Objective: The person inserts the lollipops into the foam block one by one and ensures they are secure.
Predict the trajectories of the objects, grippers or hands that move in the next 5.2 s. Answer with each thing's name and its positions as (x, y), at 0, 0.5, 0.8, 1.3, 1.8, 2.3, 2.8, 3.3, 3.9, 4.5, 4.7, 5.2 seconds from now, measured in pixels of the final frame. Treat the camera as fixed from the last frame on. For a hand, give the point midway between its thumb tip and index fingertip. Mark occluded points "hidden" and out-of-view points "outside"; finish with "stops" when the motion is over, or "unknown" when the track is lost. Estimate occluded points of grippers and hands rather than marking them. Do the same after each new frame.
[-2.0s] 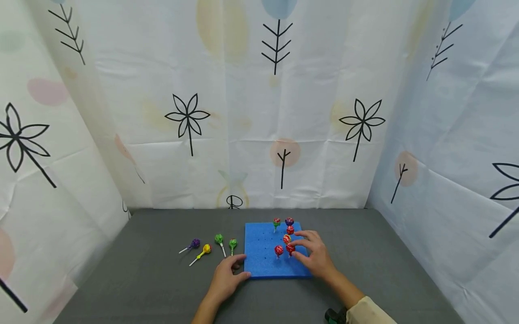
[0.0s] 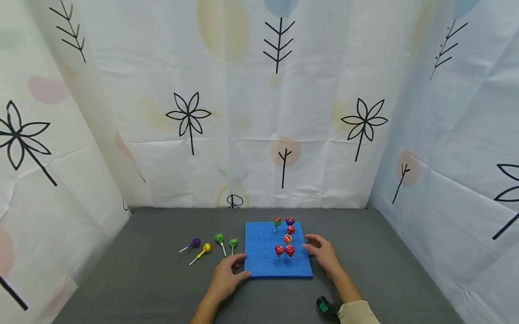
left hand: (247, 267) (247, 267) (247, 266) (247, 264) (240, 257) (236, 251) (239, 243) (236, 240) (234, 238) (235, 243) stops

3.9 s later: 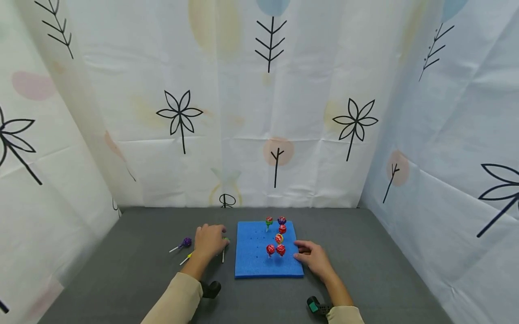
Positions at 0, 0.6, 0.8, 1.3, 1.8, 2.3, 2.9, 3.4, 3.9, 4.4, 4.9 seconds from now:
green lollipop: (224, 245) (225, 242) (225, 242) (224, 241) (222, 236) (225, 233) (229, 226) (234, 221) (236, 221) (241, 225) (245, 222)
left hand: (226, 238) (226, 242) (226, 243) (224, 242) (223, 236) (224, 233) (229, 227) (233, 221) (234, 221) (238, 226) (242, 223)

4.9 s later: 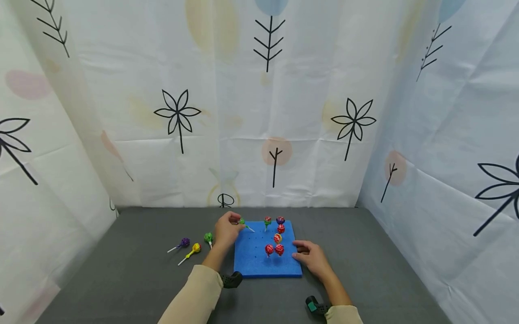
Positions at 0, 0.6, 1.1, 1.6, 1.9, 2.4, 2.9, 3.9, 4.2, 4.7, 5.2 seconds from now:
green lollipop: (243, 222) (250, 221) stops
left hand: (240, 223) (251, 220) (254, 221) (254, 221) (253, 221) (250, 225) (248, 226) (237, 229) (233, 229) (224, 232) (217, 234)

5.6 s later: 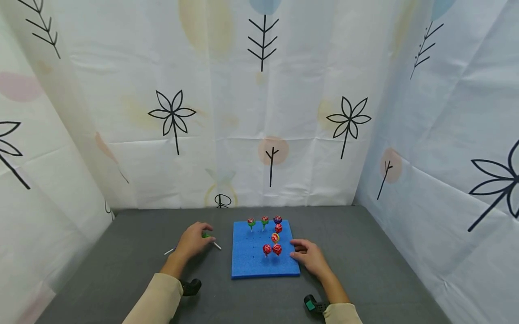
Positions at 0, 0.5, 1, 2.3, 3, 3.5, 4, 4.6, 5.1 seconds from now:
green lollipop: (207, 236) (208, 238) (209, 239) (212, 238) (218, 230) (220, 225) (228, 222) (241, 223) (248, 228)
left hand: (211, 236) (209, 240) (208, 241) (211, 238) (216, 231) (217, 223) (225, 222) (239, 222) (247, 228)

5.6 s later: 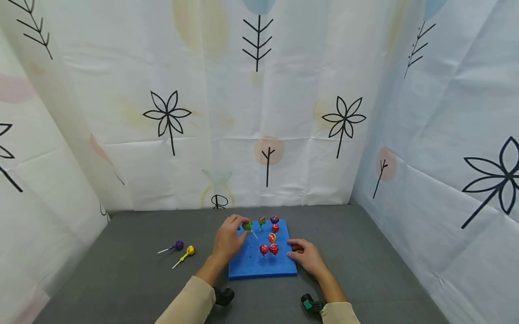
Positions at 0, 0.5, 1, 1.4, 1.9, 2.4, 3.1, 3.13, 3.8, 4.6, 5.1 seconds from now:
left hand: (248, 227) (250, 228) (254, 230) (253, 230) (253, 230) (255, 231) (250, 230) (249, 230) (233, 232) (217, 243) (209, 247)

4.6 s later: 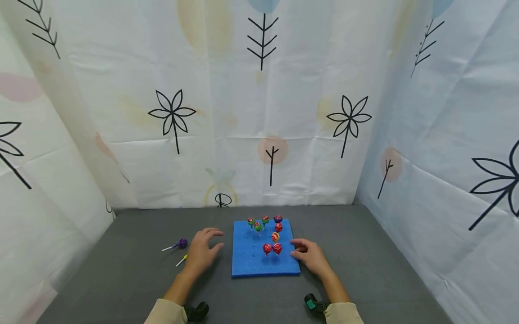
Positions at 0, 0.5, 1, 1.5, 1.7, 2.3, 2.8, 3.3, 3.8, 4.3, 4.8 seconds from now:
yellow lollipop: (185, 257) (185, 257) (185, 257) (193, 248) (192, 248) (193, 248) (194, 247) (200, 244) (207, 238) (213, 233) (220, 230)
left hand: (221, 241) (212, 245) (204, 248) (198, 248) (198, 248) (196, 250) (196, 250) (202, 246) (209, 239) (215, 232) (220, 230)

